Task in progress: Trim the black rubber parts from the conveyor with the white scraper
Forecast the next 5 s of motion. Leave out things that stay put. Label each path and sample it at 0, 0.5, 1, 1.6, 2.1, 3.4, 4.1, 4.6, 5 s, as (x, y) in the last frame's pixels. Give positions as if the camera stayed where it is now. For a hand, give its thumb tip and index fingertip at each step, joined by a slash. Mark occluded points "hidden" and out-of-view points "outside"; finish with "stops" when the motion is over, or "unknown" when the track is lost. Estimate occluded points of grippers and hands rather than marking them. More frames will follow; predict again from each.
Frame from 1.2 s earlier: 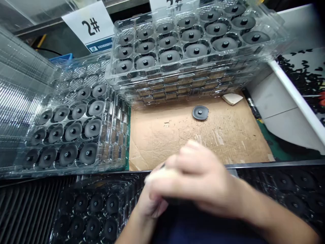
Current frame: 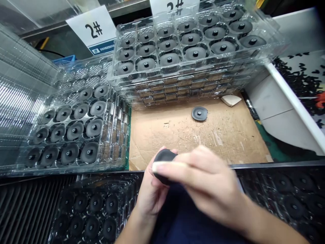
black rubber disc with center stem: (166, 167) (162, 161) (161, 162) (167, 167) (171, 176) (168, 170) (161, 162) (167, 168) (170, 183)
white scraper: (157, 167) (182, 159) (192, 159) (158, 170) (172, 146) (162, 147) (150, 163) (185, 166) (153, 173)
left hand: (161, 174)/(163, 150) (169, 176)/(153, 148) (164, 176)/(154, 148) (166, 177)/(167, 152) (158, 181)/(172, 156) (158, 182)/(161, 150) (157, 171)/(156, 148) (157, 184)/(159, 153) (162, 179)/(166, 153)
right hand: (181, 161)/(162, 159) (184, 157)/(178, 154) (193, 156)/(184, 152) (173, 177)/(158, 174) (186, 148)/(171, 149) (179, 154)/(163, 153) (161, 179)/(146, 172) (190, 166)/(176, 164) (173, 166)/(156, 171)

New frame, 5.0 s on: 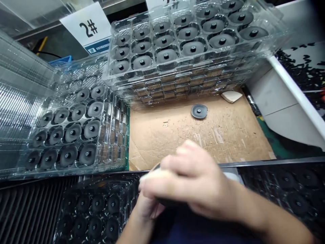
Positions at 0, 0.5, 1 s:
black rubber disc with center stem: (169, 185) (164, 179) (163, 182)
white scraper: (149, 176) (186, 155) (146, 166)
left hand: (160, 181)/(165, 154) (150, 189)/(165, 157) (158, 172)/(164, 151)
right hand: (170, 169)/(153, 174) (187, 155)/(179, 153) (166, 166)/(151, 165)

